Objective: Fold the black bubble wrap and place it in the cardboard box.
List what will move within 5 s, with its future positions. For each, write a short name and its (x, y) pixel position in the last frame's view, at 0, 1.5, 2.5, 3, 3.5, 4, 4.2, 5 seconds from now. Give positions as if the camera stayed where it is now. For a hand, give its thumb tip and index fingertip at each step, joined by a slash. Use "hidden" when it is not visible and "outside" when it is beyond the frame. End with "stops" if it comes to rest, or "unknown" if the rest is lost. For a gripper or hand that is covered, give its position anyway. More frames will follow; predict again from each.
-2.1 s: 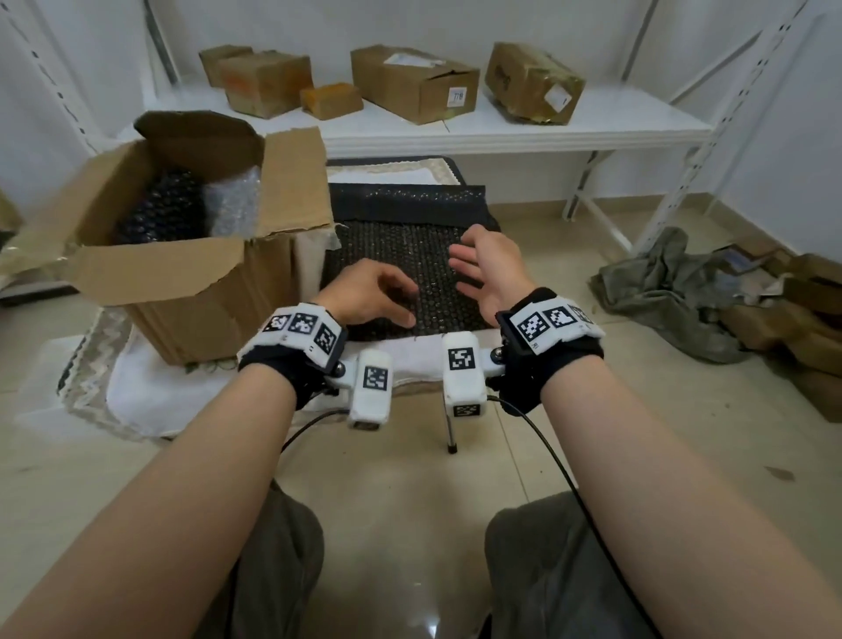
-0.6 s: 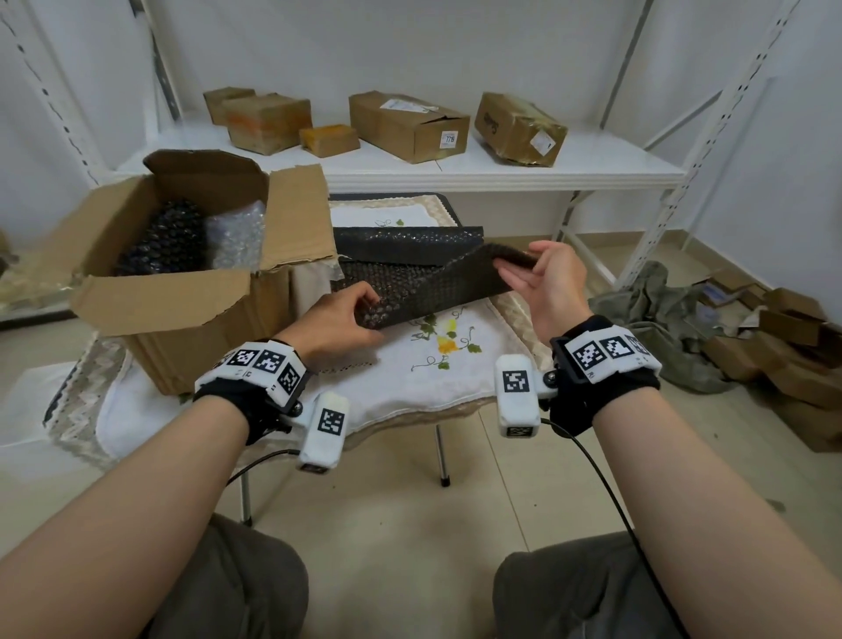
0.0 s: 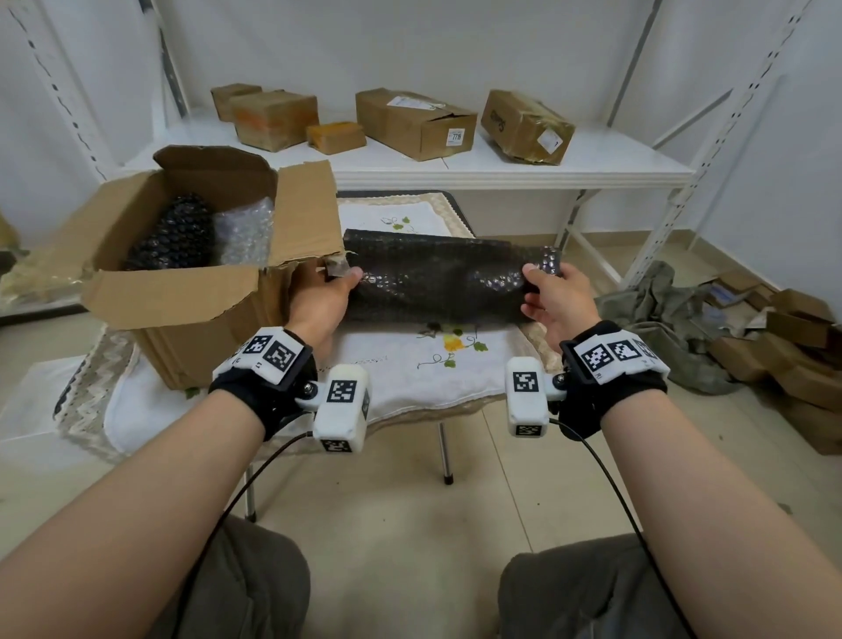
black bubble wrap sheet: (441, 279) (450, 271) (433, 312) (436, 302) (447, 295) (454, 298) (454, 292) (445, 290)
left hand: (359, 265)/(344, 267) (389, 315)/(384, 315) (374, 318)/(334, 291) (357, 281)/(357, 260) (373, 283)/(355, 234) (378, 295)/(383, 274) (376, 288)/(374, 275) (399, 314)/(402, 291)
right hand: (527, 269)/(534, 267) (539, 236)/(516, 270) (534, 320)/(510, 293) (529, 301)/(523, 266) (543, 280)/(526, 252) (531, 285)/(503, 255) (524, 292)/(507, 258) (521, 295)/(484, 268)

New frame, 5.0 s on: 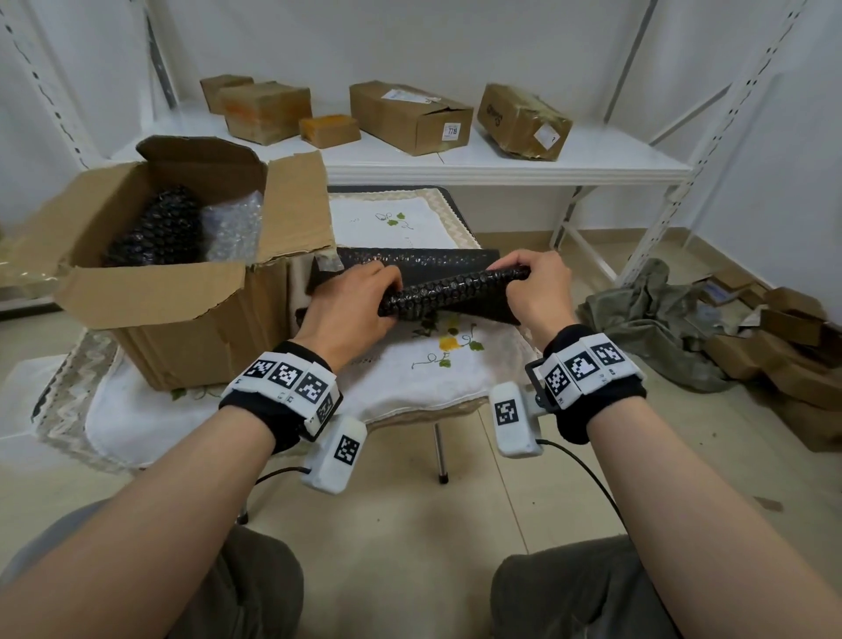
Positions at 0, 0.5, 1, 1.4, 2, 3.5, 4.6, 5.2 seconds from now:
black bubble wrap sheet: (441, 287) (442, 273) (438, 276) (447, 278) (450, 271) (426, 247) (423, 241) (432, 320)
left hand: (394, 312)/(396, 289) (376, 308)/(385, 282) (388, 305)/(390, 282) (443, 322)/(413, 320) (455, 316)/(424, 239) (411, 260)/(409, 238) (401, 251)/(416, 246) (419, 353)/(424, 311)
right hand: (518, 293)/(480, 265) (517, 244)/(530, 238) (468, 242)/(464, 264) (452, 297)/(440, 286) (467, 259)/(438, 247) (459, 242)/(449, 246) (501, 261)/(493, 267) (519, 307)/(515, 295)

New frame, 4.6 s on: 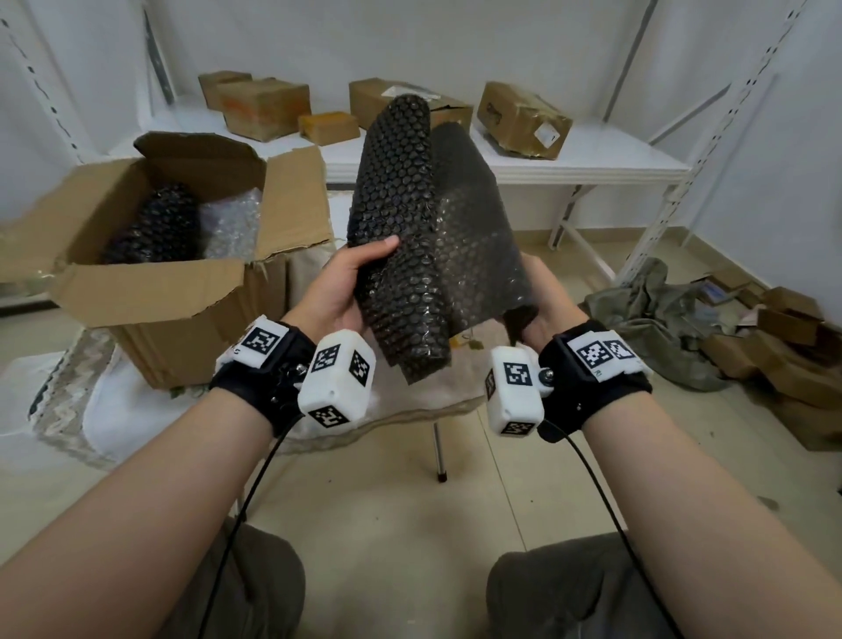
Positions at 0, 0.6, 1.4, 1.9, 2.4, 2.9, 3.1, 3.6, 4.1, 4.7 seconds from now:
black bubble wrap sheet: (424, 240) (432, 319) (425, 310) (406, 309) (397, 302) (396, 305) (418, 295) (426, 286) (418, 288) (421, 279)
left hand: (401, 249)/(416, 245) (419, 352)/(423, 310) (434, 398)/(435, 317) (432, 336)/(425, 337) (399, 279)/(392, 289) (385, 305)/(389, 296) (394, 301)/(398, 285) (400, 285)/(396, 291) (404, 285)/(402, 274) (397, 284)/(406, 268)
right hand: (501, 260)/(493, 266) (519, 306)/(516, 294) (508, 280)/(509, 282) (439, 277)/(441, 285) (442, 292)/(426, 284) (435, 300)/(428, 312) (441, 288)/(427, 293) (439, 272)/(428, 276) (429, 278)/(420, 283) (454, 289)/(440, 260)

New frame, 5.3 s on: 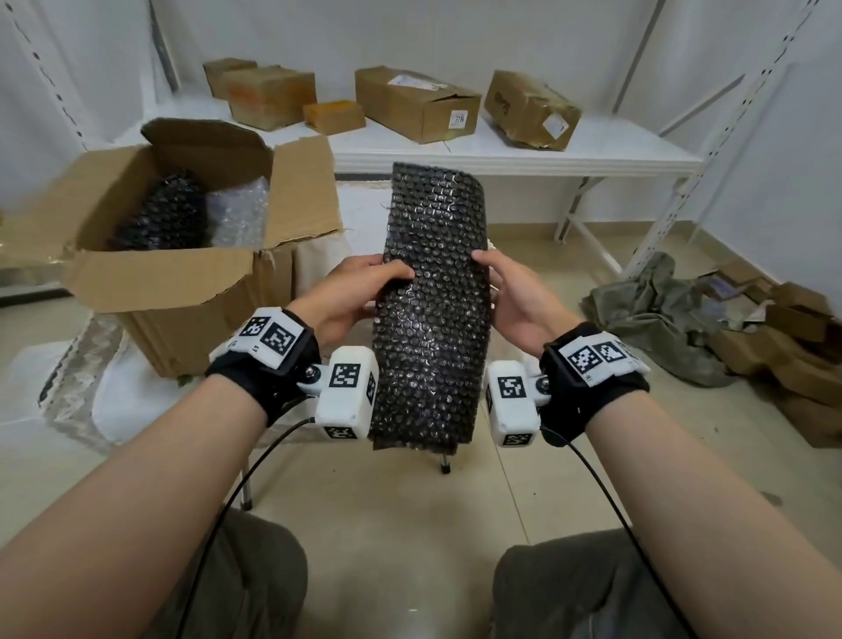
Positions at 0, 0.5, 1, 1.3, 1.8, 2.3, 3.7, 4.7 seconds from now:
black bubble wrap sheet: (432, 306) (423, 328) (427, 331) (430, 333) (438, 355) (427, 350) (445, 275) (147, 25)
left hand: (414, 273)/(417, 274) (402, 266)/(396, 244) (398, 265)/(416, 244) (416, 226)/(442, 244) (434, 285)/(431, 268) (425, 287)/(406, 248) (419, 204)/(435, 215) outside
right hand: (468, 259)/(456, 258) (450, 277)/(451, 263) (451, 298)/(435, 287) (453, 291)/(442, 291) (451, 283)/(437, 284) (448, 264)/(438, 277) (446, 221)/(449, 218) outside

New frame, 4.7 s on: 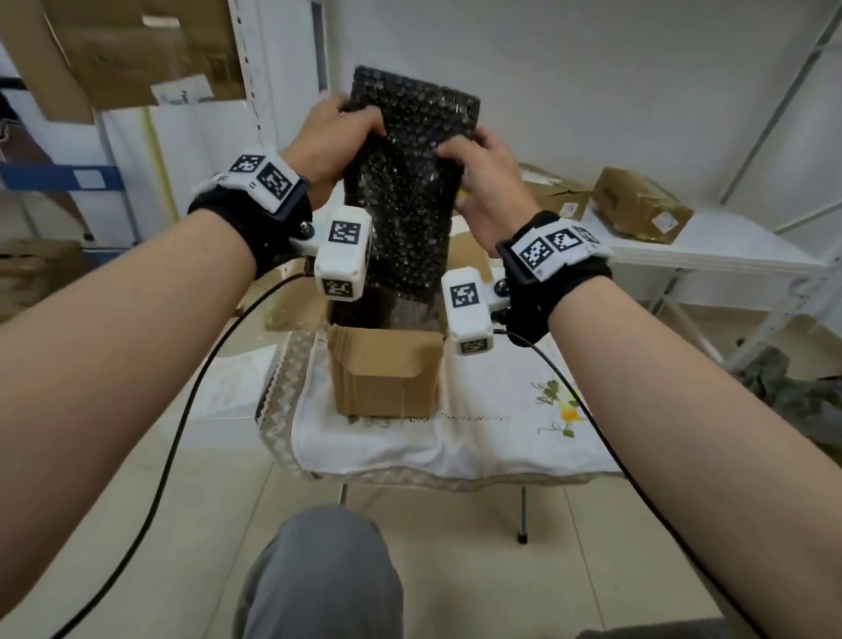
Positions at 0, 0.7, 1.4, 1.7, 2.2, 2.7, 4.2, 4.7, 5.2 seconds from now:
black bubble wrap sheet: (405, 184) (398, 260) (397, 283) (400, 286) (386, 293) (381, 293) (506, 297) (493, 325) (486, 314)
open cardboard box: (388, 336) (388, 336) (388, 336) (388, 336) (388, 336) (388, 336) (507, 350) (512, 365) (512, 365)
left hand: (381, 129)/(382, 117) (371, 234)/(364, 194) (385, 250)/(361, 244) (377, 257)/(368, 227) (360, 269)/(384, 234) (374, 280)/(381, 243) (487, 306)/(488, 256) (478, 312)/(491, 269) (461, 324)/(480, 283)
right hand: (439, 161)/(447, 140) (426, 247)/(427, 221) (418, 258)/(428, 235) (425, 260)/(425, 232) (400, 288)/(400, 273) (392, 312)/(395, 302) (544, 310)/(549, 271) (519, 334)/(506, 283) (513, 340)/(502, 283)

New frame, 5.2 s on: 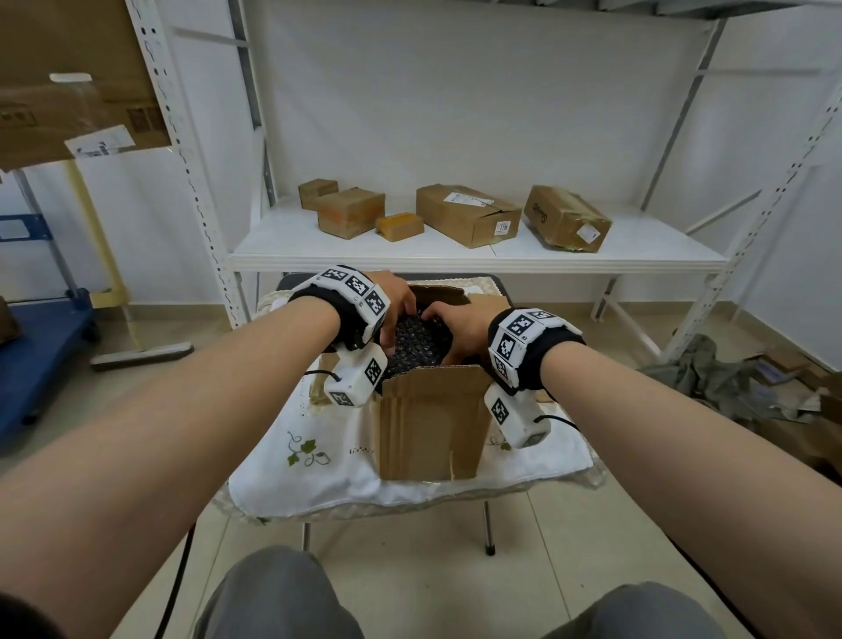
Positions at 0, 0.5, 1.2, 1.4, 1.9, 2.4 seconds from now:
black bubble wrap sheet: (416, 343) (419, 359) (435, 336) (427, 339) (421, 341) (433, 366)
left hand: (390, 355)/(410, 312) (392, 366)/(411, 322) (386, 360)/(407, 327) (383, 357)/(407, 334) (387, 344)/(410, 329) (390, 351)/(399, 336)
right hand: (440, 365)/(429, 311) (440, 383)/(436, 357) (435, 383)/(398, 383) (435, 373)/(393, 387) (407, 393)/(395, 398) (438, 335)/(434, 322)

